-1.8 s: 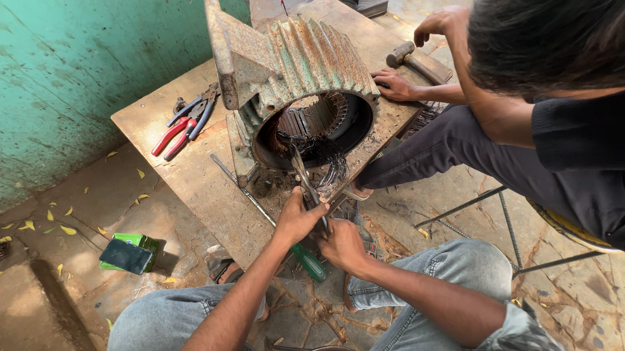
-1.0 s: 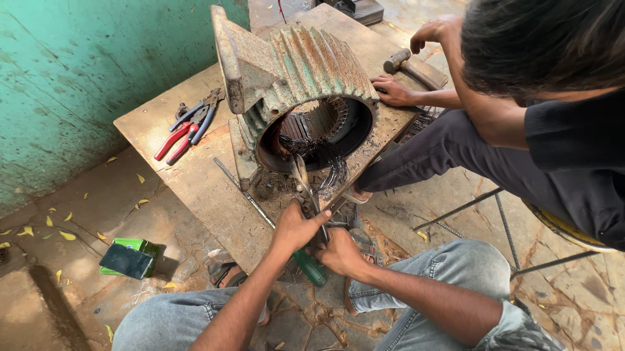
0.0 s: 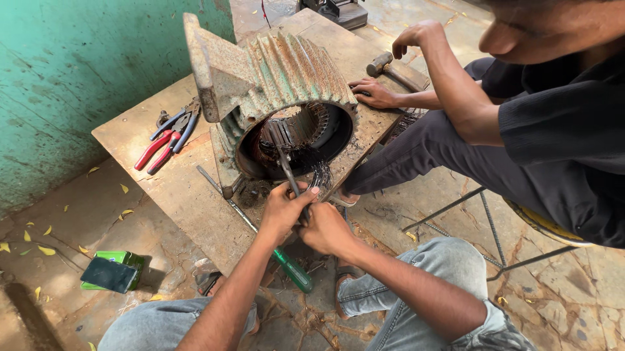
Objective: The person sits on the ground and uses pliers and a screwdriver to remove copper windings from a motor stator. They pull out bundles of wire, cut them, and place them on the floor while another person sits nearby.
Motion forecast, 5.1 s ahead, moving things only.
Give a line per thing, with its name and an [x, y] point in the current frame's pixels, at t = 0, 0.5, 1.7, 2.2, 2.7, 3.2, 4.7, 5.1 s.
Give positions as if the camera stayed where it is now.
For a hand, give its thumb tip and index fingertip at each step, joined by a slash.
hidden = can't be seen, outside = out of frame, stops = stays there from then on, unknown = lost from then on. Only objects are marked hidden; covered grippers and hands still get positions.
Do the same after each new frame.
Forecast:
dark metal tin snips: [292, 182] [291, 183] [195, 214] [149, 214] [150, 217] [161, 214] [223, 218] [223, 218]
long green-handled screwdriver: [255, 230] [255, 230] [255, 230] [255, 230] [255, 230] [255, 230] [298, 272] [299, 259]
left hand: [314, 190]/[308, 189] [309, 189]/[306, 194] [215, 216]/[221, 216] [180, 228]/[184, 214] [176, 231]/[181, 219] [181, 227]/[188, 216] [294, 230]/[288, 236] [301, 216]/[296, 215]
right hand: [302, 228]/[309, 227] [303, 229]/[312, 214] [316, 183]/[311, 169] [303, 181]/[304, 162] [280, 164]/[288, 144] [282, 157]/[296, 157] [302, 334]/[302, 336] [306, 293]/[296, 307]

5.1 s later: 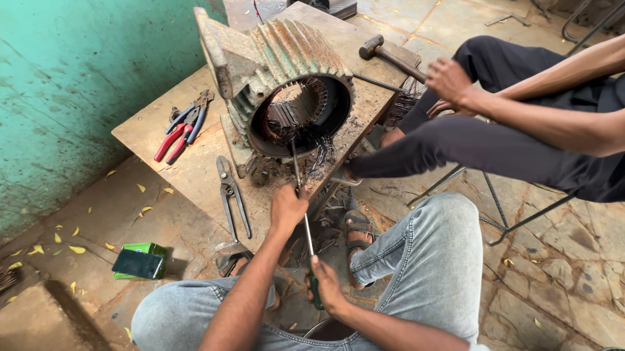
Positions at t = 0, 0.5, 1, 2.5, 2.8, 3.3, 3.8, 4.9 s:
long green-handled screwdriver: [307, 226] [305, 215] [302, 214] [291, 228] [299, 213] [349, 210] [310, 214] [309, 230]
left hand: [305, 187]/[300, 187] [269, 141]/[255, 139] [260, 74]/[215, 48] [244, 73]/[216, 53] [245, 73]/[218, 55] [244, 66]/[218, 50] [240, 64]/[215, 49] [238, 84]/[200, 49]
right hand: [316, 258]/[309, 273] [311, 252]/[306, 271] [312, 252]/[308, 272] [296, 250]/[291, 279] [299, 241]/[303, 257] [353, 255]/[361, 262] [311, 264]/[319, 258] [324, 304]/[328, 282]

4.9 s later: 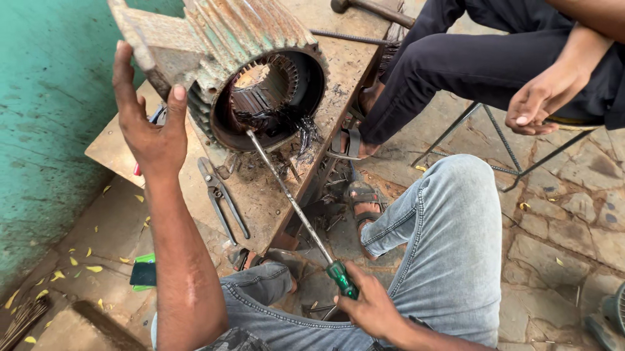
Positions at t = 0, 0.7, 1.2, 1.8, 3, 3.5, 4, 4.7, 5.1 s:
dark metal tin snips: [220, 196] [220, 196] [220, 196] [220, 196] [220, 196] [203, 206] [192, 217] [305, 177] [297, 174]
long green-handled screwdriver: [308, 224] [318, 211] [284, 210] [331, 154] [334, 241] [287, 226] [271, 191] [256, 190] [256, 190]
left hand: [182, 87]/[123, 54] [178, 87]/[124, 58] [179, 89]/[125, 59] [175, 84]/[124, 57] [198, 176]/[191, 181] [209, 206]/[197, 212] [198, 210]/[194, 222] [304, 184]/[290, 174] [316, 187]/[298, 183]
right hand: [337, 299]/[338, 274] [359, 277]/[359, 257] [297, 267]/[302, 253] [363, 176]/[360, 184] [365, 312]/[369, 270] [334, 269]/[338, 252] [309, 223]/[309, 199] [303, 234]/[306, 221] [303, 235]/[322, 219]

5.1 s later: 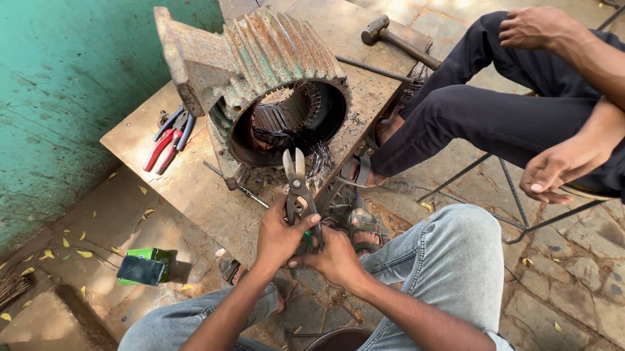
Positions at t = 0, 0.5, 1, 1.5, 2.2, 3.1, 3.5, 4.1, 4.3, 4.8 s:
dark metal tin snips: [300, 200] [292, 191] [283, 183] [276, 166] [278, 159] [253, 202] [220, 205] [209, 192] [210, 194] [190, 193]
left hand: [317, 216]/[299, 208] [321, 201]/[291, 195] [310, 183]/[287, 190] [301, 166]/[298, 188] [297, 164]/[292, 176] [276, 198]/[274, 206] [249, 205]/[243, 218] [238, 198]/[232, 215] [239, 197]/[232, 215] [220, 194]/[220, 209]
right hand: [295, 262]/[317, 248] [301, 244]/[307, 238] [291, 233]/[294, 223] [286, 211]/[291, 204] [299, 206]/[297, 206] [301, 177]/[310, 168] [283, 140]/[294, 136] [296, 140]/[296, 137] [291, 147]/[294, 143] [291, 145]/[294, 137]

